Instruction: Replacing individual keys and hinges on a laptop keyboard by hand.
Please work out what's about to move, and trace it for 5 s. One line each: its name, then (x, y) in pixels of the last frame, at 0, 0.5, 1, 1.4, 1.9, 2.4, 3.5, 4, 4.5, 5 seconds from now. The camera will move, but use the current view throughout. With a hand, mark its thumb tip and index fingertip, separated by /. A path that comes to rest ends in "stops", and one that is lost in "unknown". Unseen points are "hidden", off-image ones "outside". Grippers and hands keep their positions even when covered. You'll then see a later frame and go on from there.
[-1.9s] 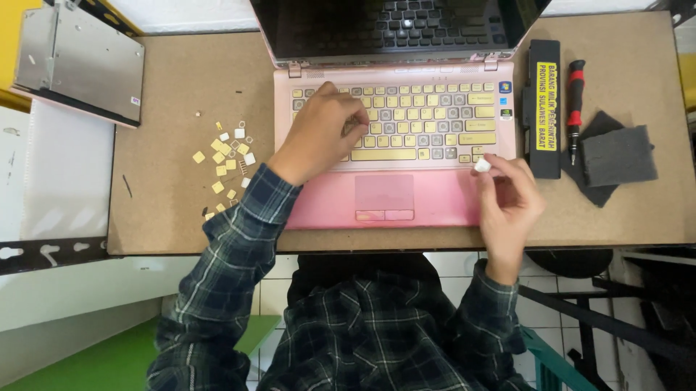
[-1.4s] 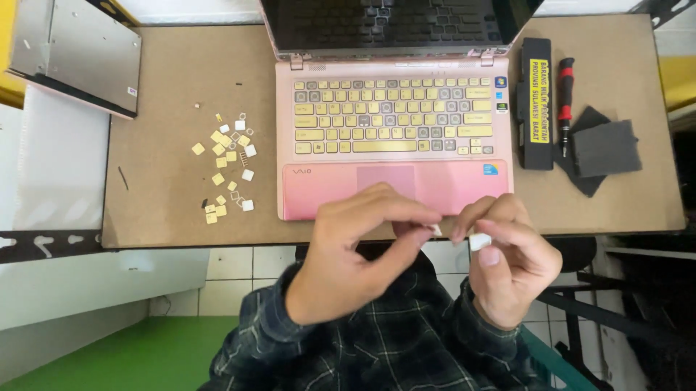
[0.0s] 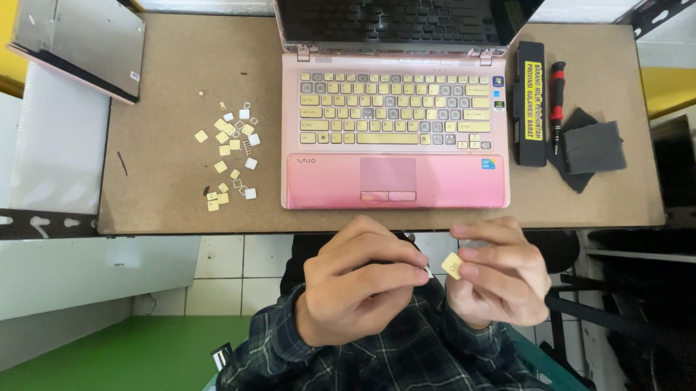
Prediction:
yellow keycap with white underside: (452, 265) (409, 236) (416, 246) (426, 251) (425, 252) (425, 256) (434, 263) (426, 244) (416, 237) (422, 238)
small white plastic key hinge: (428, 272) (400, 235) (396, 230) (411, 247) (412, 251) (409, 253) (398, 242) (404, 240) (404, 230) (404, 232)
left hand: (416, 263)/(424, 275) (386, 234)/(393, 237) (390, 230)/(391, 230) (405, 247)/(403, 241) (403, 249)/(408, 246) (401, 250)/(402, 250) (390, 239)/(400, 225) (401, 242)/(400, 236) (407, 230)/(403, 234) (401, 231)/(399, 238)
right hand: (451, 270)/(463, 265) (416, 240)/(414, 229) (399, 249)/(422, 238) (416, 259)/(434, 245) (414, 260)/(432, 245) (414, 263)/(430, 248) (422, 252)/(432, 248) (416, 241)/(427, 230) (410, 228)/(416, 222) (408, 243)/(425, 229)

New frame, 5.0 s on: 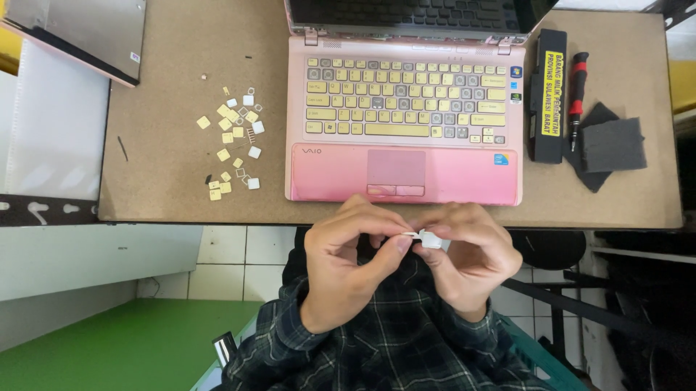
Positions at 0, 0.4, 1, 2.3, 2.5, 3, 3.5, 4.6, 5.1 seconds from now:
yellow keycap with white underside: (432, 240) (434, 239) (428, 234) (429, 225) (428, 226) (428, 222) (417, 223) (413, 224) (419, 228)
left hand: (410, 234)/(408, 240) (415, 237)/(413, 238) (416, 236)/(409, 228) (413, 231)/(414, 225) (413, 228)/(414, 225) (412, 228)/(409, 219) (414, 229)/(409, 230) (413, 228)/(396, 199) (413, 231)/(399, 202)
right hand: (416, 245)/(435, 231) (418, 241)/(440, 233) (409, 239)/(424, 227) (414, 234)/(430, 218) (416, 234)/(425, 219) (434, 222)/(432, 214) (424, 227)/(422, 221) (423, 226)/(419, 223) (428, 228)/(428, 227)

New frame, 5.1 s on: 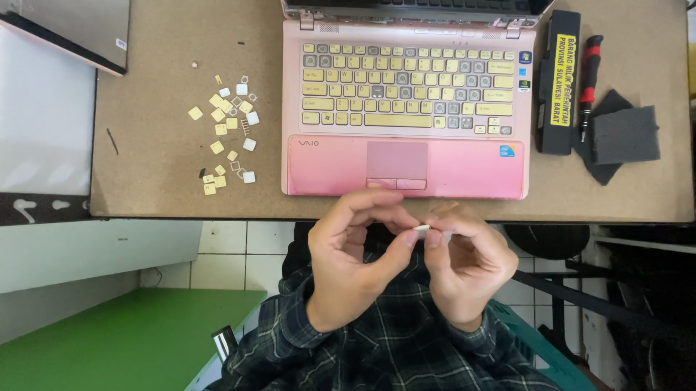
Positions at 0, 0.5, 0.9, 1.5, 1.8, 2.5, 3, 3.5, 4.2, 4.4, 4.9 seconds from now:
yellow keycap with white underside: (421, 228) (416, 228) (419, 229) (421, 233) (428, 233) (438, 242) (435, 244) (435, 245) (431, 246) stops
left hand: (414, 231)/(400, 201) (412, 231)/(387, 206) (416, 232)/(395, 207) (419, 232)/(417, 233) (421, 237)/(423, 231) (430, 242)/(431, 243) (429, 246)/(430, 243) (430, 246)/(429, 245) (426, 246)/(425, 245) (424, 248)/(424, 248) (430, 245)/(425, 251)
right hand: (431, 227)/(430, 226) (420, 228)/(421, 227) (425, 226)/(427, 227) (427, 234)/(428, 229) (432, 232)/(430, 236) (443, 241)/(438, 247) (437, 245)/(435, 247) (440, 246)/(435, 248) (433, 247)/(432, 247) (433, 253)/(432, 253) (433, 251)/(434, 258)

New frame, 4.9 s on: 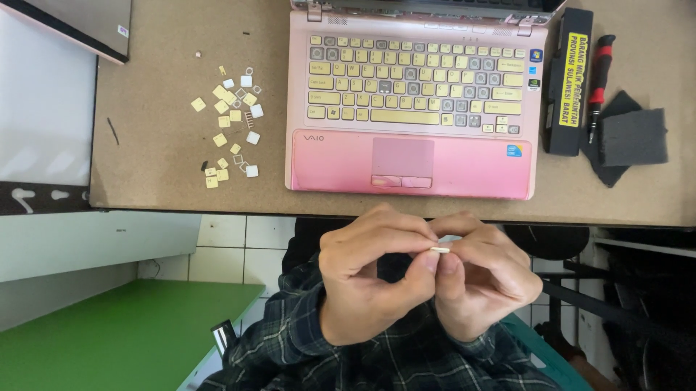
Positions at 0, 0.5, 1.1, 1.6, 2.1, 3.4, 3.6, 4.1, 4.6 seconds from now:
yellow keycap with white underside: (439, 250) (447, 244) (441, 246) (440, 234) (441, 226) (458, 243) (454, 244) (450, 244) (447, 245)
left hand: (440, 246)/(436, 252) (442, 245)/(442, 245) (436, 247)/(435, 248) (429, 239)/(431, 229) (439, 237)/(446, 236) (423, 236)/(430, 227) (427, 241)/(430, 222) (431, 247)/(438, 230) (436, 248)/(438, 236)
right hand: (442, 252)/(442, 259) (452, 246)/(446, 250) (444, 249)/(441, 250) (437, 244)/(451, 224) (449, 239)/(451, 223) (465, 254)/(462, 233) (461, 255)/(458, 234) (457, 258)/(452, 234) (456, 257)/(446, 233)

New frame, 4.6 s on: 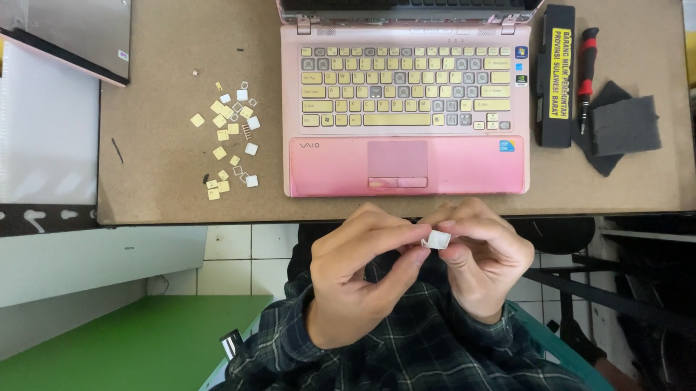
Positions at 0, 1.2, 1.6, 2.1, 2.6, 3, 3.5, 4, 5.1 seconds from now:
yellow keycap with white underside: (438, 240) (437, 241) (436, 242) (432, 243) (439, 243) (439, 250) (437, 254) (428, 255) (427, 247)
left hand: (426, 243)/(426, 231) (425, 240)/(429, 233) (428, 241)/(424, 228) (423, 239)/(422, 231) (426, 239)/(426, 241) (427, 246)/(429, 249) (427, 250)/(430, 253) (425, 252)/(423, 259) (418, 239)/(419, 240)
right hand: (446, 251)/(437, 229) (436, 246)/(437, 232) (436, 249)/(433, 235) (431, 251)/(430, 237) (433, 246)/(436, 233) (437, 252)/(442, 245) (444, 255)/(440, 250) (435, 257)/(432, 250) (421, 253)/(427, 238)

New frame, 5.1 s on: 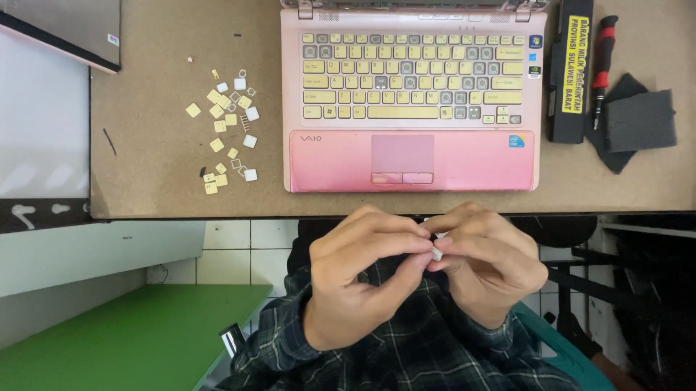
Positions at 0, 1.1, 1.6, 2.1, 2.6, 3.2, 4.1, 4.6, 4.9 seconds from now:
yellow keycap with white underside: (437, 253) (435, 246) (431, 245) (441, 253) (444, 267) stops
left hand: (428, 245)/(430, 246) (420, 247)/(412, 257) (407, 235)/(413, 233) (412, 252)/(423, 238) (419, 267)/(428, 251) (421, 269)/(426, 250) (420, 270)/(426, 252) (422, 266)/(421, 250) (417, 259)/(425, 252)
right hand: (431, 258)/(436, 242) (433, 256)/(435, 234) (441, 241)/(420, 236) (449, 260)/(442, 238) (446, 279)/(445, 251) (449, 273)/(445, 251) (438, 275)/(443, 255) stops

